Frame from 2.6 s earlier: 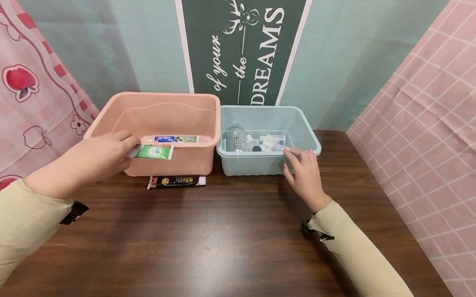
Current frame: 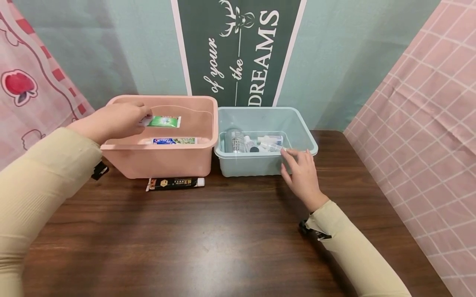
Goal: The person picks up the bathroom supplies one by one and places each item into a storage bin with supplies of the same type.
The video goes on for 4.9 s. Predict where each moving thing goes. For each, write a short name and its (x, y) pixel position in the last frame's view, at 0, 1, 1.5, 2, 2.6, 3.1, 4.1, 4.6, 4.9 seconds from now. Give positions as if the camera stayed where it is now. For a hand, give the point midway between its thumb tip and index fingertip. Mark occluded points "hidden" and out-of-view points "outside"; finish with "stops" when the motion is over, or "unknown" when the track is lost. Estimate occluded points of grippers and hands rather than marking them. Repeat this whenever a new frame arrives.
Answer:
green toothpaste tube: (161, 121) (169, 113) (171, 108) (175, 105) (175, 103) (177, 104) (175, 136) stops
left hand: (148, 122) (157, 115) (160, 110) (164, 108) (163, 103) (166, 104) (159, 100) (160, 107) (161, 114)

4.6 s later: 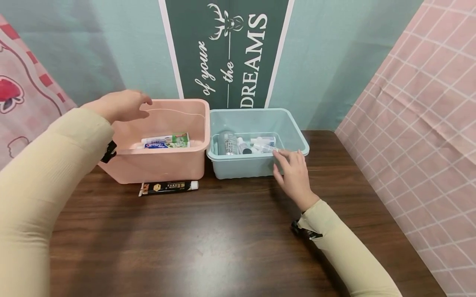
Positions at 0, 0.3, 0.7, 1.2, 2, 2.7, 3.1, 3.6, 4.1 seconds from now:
left hand: (151, 109) (151, 117) (149, 120) (149, 125) (140, 133) (142, 145) (145, 156) (146, 160) (148, 166)

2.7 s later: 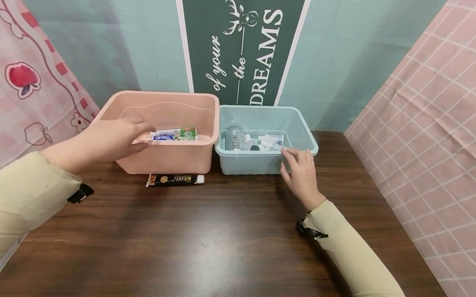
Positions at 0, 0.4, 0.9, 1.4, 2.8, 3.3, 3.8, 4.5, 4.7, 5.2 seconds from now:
left hand: (154, 139) (157, 149) (157, 153) (159, 159) (171, 174) (173, 177) (175, 180) (182, 184) (182, 186) (179, 189)

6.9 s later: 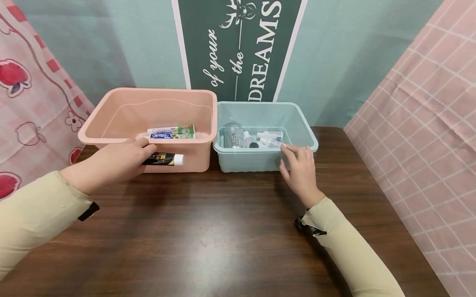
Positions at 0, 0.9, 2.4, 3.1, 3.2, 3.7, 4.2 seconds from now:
black toothpaste tube: (155, 158) (147, 150) (151, 123) (157, 120) (157, 119) (158, 118) (161, 110)
left hand: (151, 159) (140, 152) (145, 125) (151, 123) (150, 121) (151, 122) (154, 115)

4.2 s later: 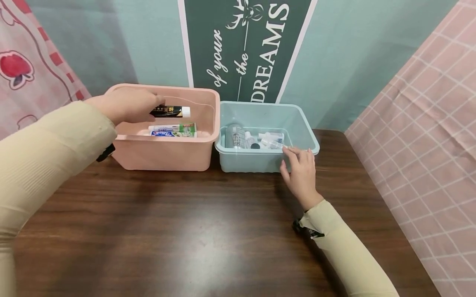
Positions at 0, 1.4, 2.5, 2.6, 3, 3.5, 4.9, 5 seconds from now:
black toothpaste tube: (165, 111) (174, 99) (181, 99) (181, 99) (180, 94) (184, 134) stops
left hand: (158, 117) (170, 102) (175, 101) (175, 101) (174, 96) (168, 94) (162, 117) (162, 119)

